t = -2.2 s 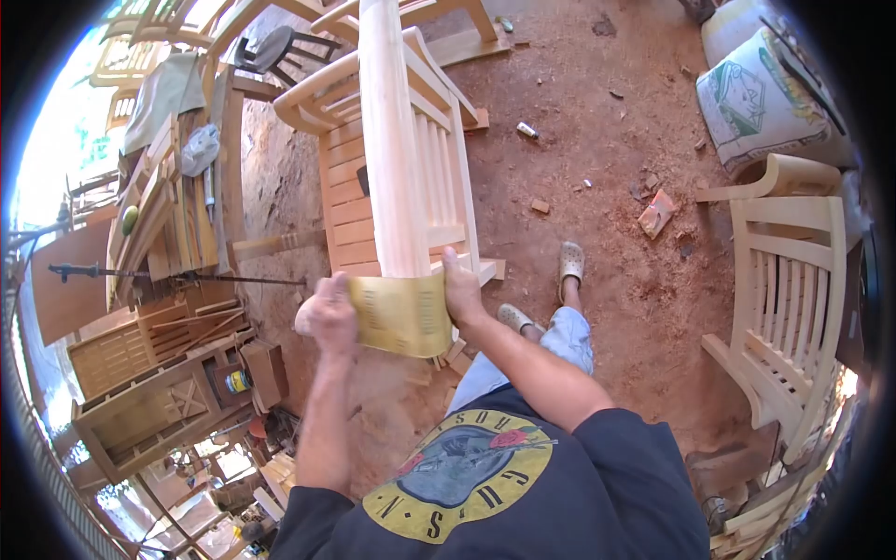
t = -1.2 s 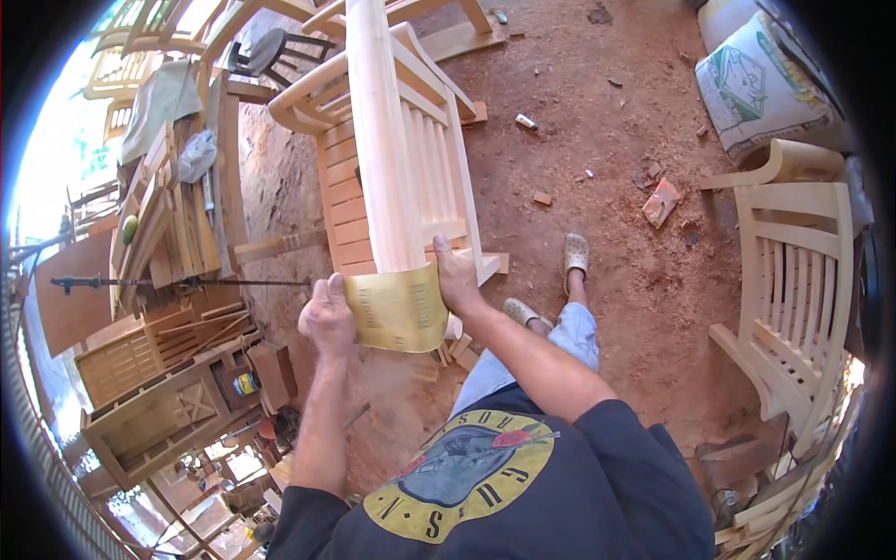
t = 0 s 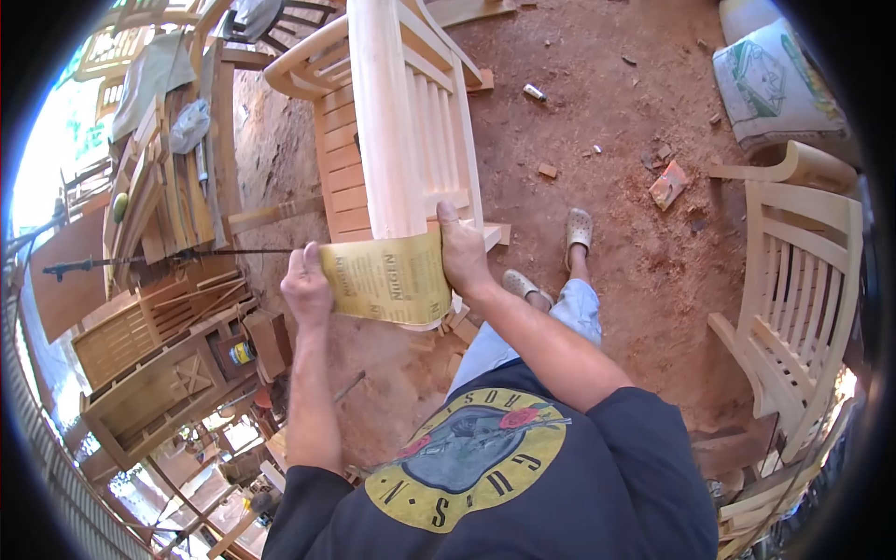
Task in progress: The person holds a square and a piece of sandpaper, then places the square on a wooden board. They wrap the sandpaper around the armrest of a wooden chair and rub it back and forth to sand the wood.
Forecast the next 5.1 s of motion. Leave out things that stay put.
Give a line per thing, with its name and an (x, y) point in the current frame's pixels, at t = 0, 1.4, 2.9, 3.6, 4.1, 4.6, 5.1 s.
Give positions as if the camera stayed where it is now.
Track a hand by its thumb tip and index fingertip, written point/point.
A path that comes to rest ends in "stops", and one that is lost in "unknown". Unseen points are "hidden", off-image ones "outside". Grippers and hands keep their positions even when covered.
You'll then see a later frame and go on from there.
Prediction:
yellow sandpaper sheet: (388, 279) (421, 300) (389, 297) (425, 286) (389, 278) (384, 271) (408, 268)
left hand: (318, 243)/(323, 264) (349, 271)/(358, 274) (323, 266)/(330, 275) (352, 253)/(357, 269) (318, 254)/(326, 269) (317, 247)/(322, 264) (339, 232)/(345, 251)
right hand: (448, 206)/(438, 234) (477, 216)/(467, 237) (456, 216)/(443, 239) (480, 208)/(472, 233) (459, 193)/(440, 219) (448, 191)/(433, 213) (460, 193)/(451, 209)

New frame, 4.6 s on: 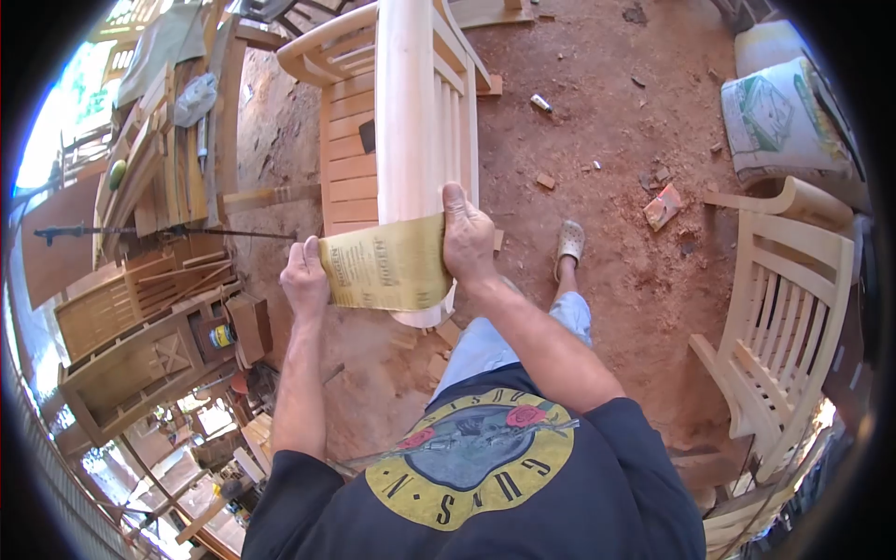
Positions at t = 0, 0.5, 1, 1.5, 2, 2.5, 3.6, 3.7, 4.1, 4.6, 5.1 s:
yellow sandpaper sheet: (386, 265) (410, 264) (424, 256) (413, 248) (393, 233) (397, 229) (393, 251) (399, 253) (396, 264) (415, 286) (418, 284)
left hand: (320, 234)/(322, 252) (348, 221)/(349, 241) (368, 207)/(363, 229) (356, 196)/(355, 217) (332, 191)/(331, 213) (345, 184)/(341, 205) (337, 203)/(333, 205) (342, 210)/(336, 209) (340, 219)/(332, 216) (349, 242)/(344, 236) (356, 237)/(348, 232)
right hand: (460, 192)/(440, 212) (468, 195)/(456, 210) (469, 202)/(460, 217) (469, 190)/(455, 209) (461, 165)/(445, 194) (454, 158)/(438, 188) (452, 177)/(440, 207) (458, 181)/(440, 207) (456, 198)/(441, 216) (461, 215)/(453, 235) (464, 215)/(457, 229)

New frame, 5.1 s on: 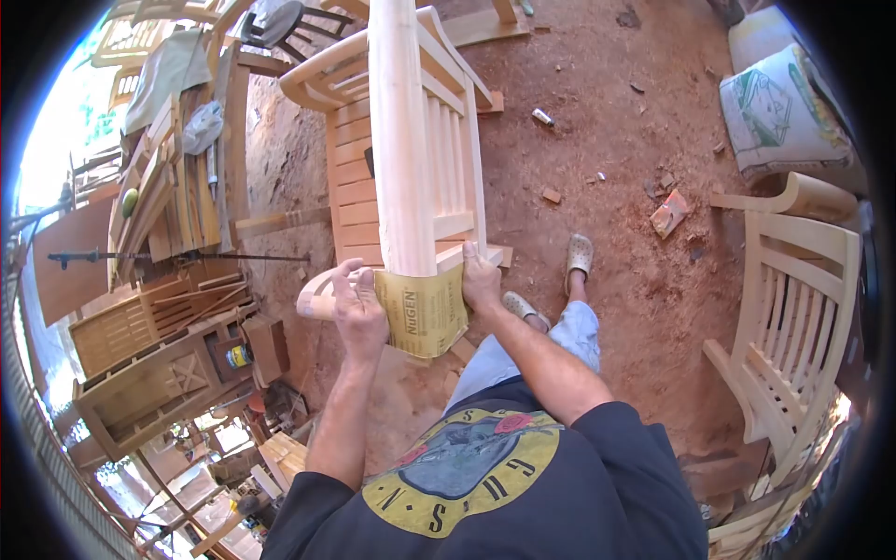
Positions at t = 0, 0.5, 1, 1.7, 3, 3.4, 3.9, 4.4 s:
yellow sandpaper sheet: (423, 311) (409, 309) (394, 308) (423, 305) (406, 291) (411, 281) (387, 270) (391, 268)
left hand: (360, 269)/(353, 264) (348, 267)/(342, 265) (326, 271)/(323, 271) (360, 264)/(357, 262) (340, 251)/(336, 254) (339, 244)/(339, 248) (316, 240)/(315, 246) (323, 237)/(324, 246)
right hand: (465, 241)/(460, 253) (459, 242)/(452, 255) (449, 235)/(437, 250) (466, 237)/(458, 255) (465, 226)/(456, 237) (469, 215)/(458, 237) (452, 202)/(439, 227) (449, 201)/(439, 224)

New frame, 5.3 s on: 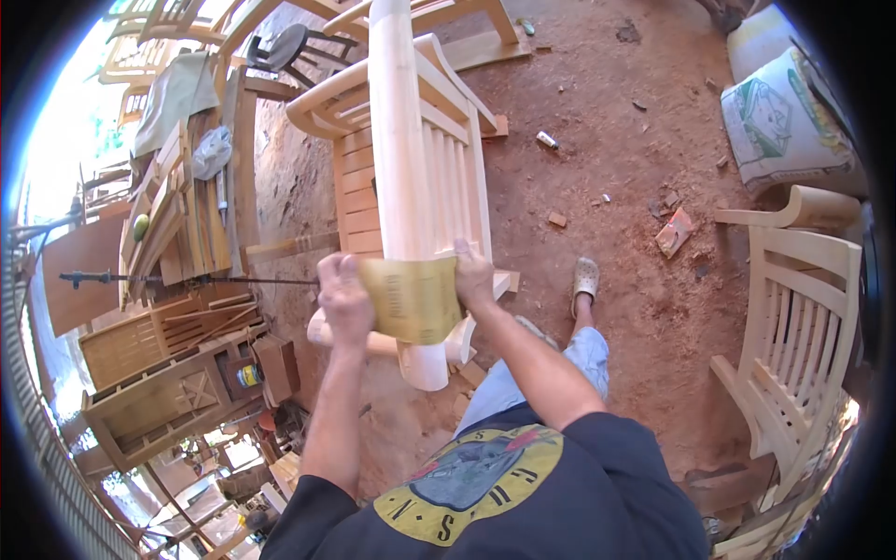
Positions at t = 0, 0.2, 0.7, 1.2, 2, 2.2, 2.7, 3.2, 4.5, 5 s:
yellow sandpaper sheet: (412, 298) (411, 296) (393, 285) (403, 283) (394, 271) (429, 278) (403, 271) (394, 265) (396, 256) (402, 256)
left hand: (347, 258)/(346, 264) (345, 258)/(342, 263) (330, 256)/(328, 262) (338, 247)/(334, 254) (330, 248)/(327, 254) (359, 230)/(358, 235) (336, 234)/(333, 241) (329, 244)/(325, 250) (333, 228)/(330, 235) (335, 215)/(331, 222)
right hand: (458, 236)/(454, 254) (462, 236)/(456, 252) (449, 217)/(439, 237) (452, 219)/(447, 237) (451, 204)/(445, 219) (473, 227)/(468, 240) (465, 209)/(458, 227) (452, 193)/(449, 211) (448, 185)/(443, 207) (443, 194)/(442, 212)

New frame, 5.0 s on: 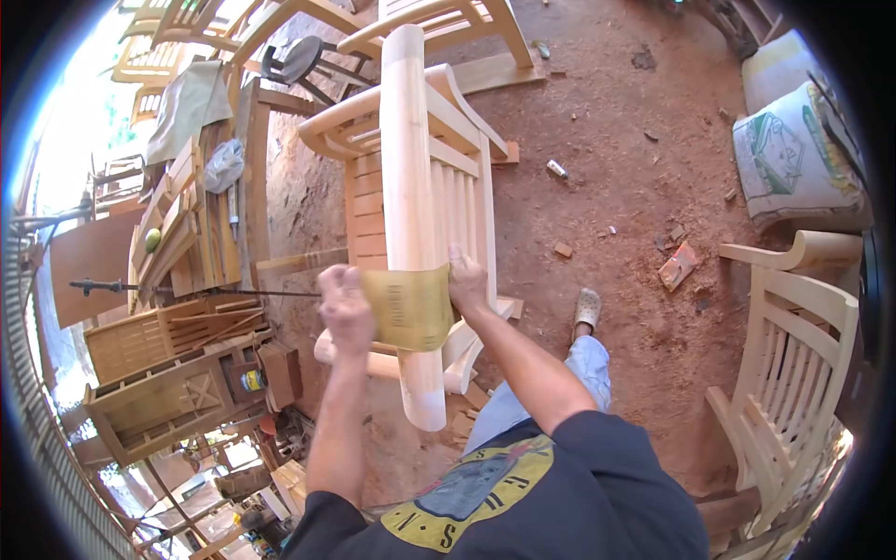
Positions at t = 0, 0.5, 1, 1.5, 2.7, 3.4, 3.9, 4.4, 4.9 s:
yellow sandpaper sheet: (409, 307) (412, 298) (684, 306) (649, 326) (654, 423) (621, 398) hidden (565, 342) (623, 347)
left hand: (347, 270)/(343, 274) (364, 259)/(359, 262) (350, 376)/(347, 375) (515, 442)/(513, 433) (440, 361)/(389, 317) (434, 429)/(439, 426) (477, 473)/(484, 474) (536, 485)/(541, 484) (523, 435)/(519, 428)
right hand: (450, 246)/(449, 260) (449, 241)/(452, 253) (718, 277)/(717, 296) (696, 300)/(697, 313) (688, 402)/(688, 409) (645, 383)/(652, 365) unknown

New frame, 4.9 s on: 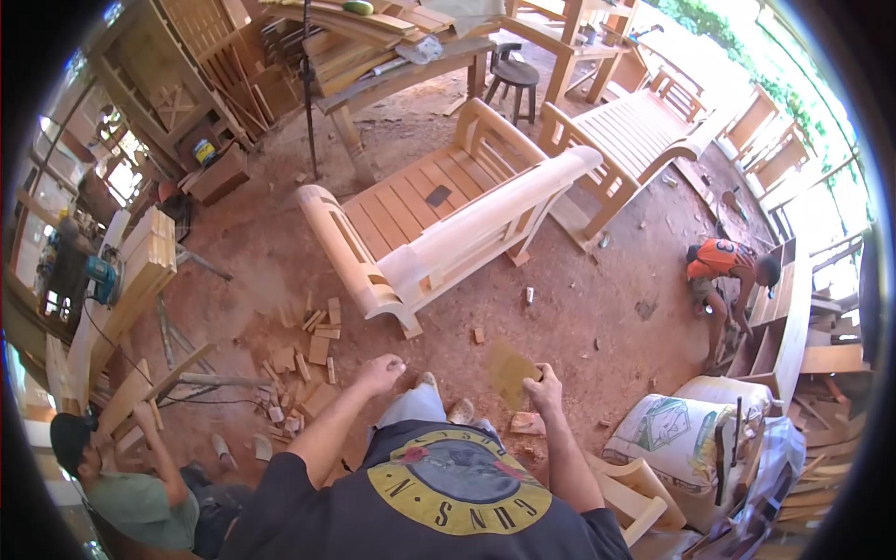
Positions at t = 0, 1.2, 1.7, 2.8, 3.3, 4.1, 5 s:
yellow sandpaper sheet: (512, 374) (590, 303) (615, 306) (604, 304) (591, 279) (558, 270) (467, 227)
left hand: (402, 367)/(398, 364) (485, 230)/(481, 194) (571, 175)/(565, 149) (401, 287)/(393, 266) (418, 428)/(408, 444) (499, 276)/(496, 271) (448, 187)/(442, 189)
right hand: (527, 380)/(535, 370) (602, 297)/(600, 294) (627, 303)/(625, 302) (608, 297)/(606, 295) (597, 269)/(594, 265) (603, 245)/(597, 241) (506, 268)/(501, 267)

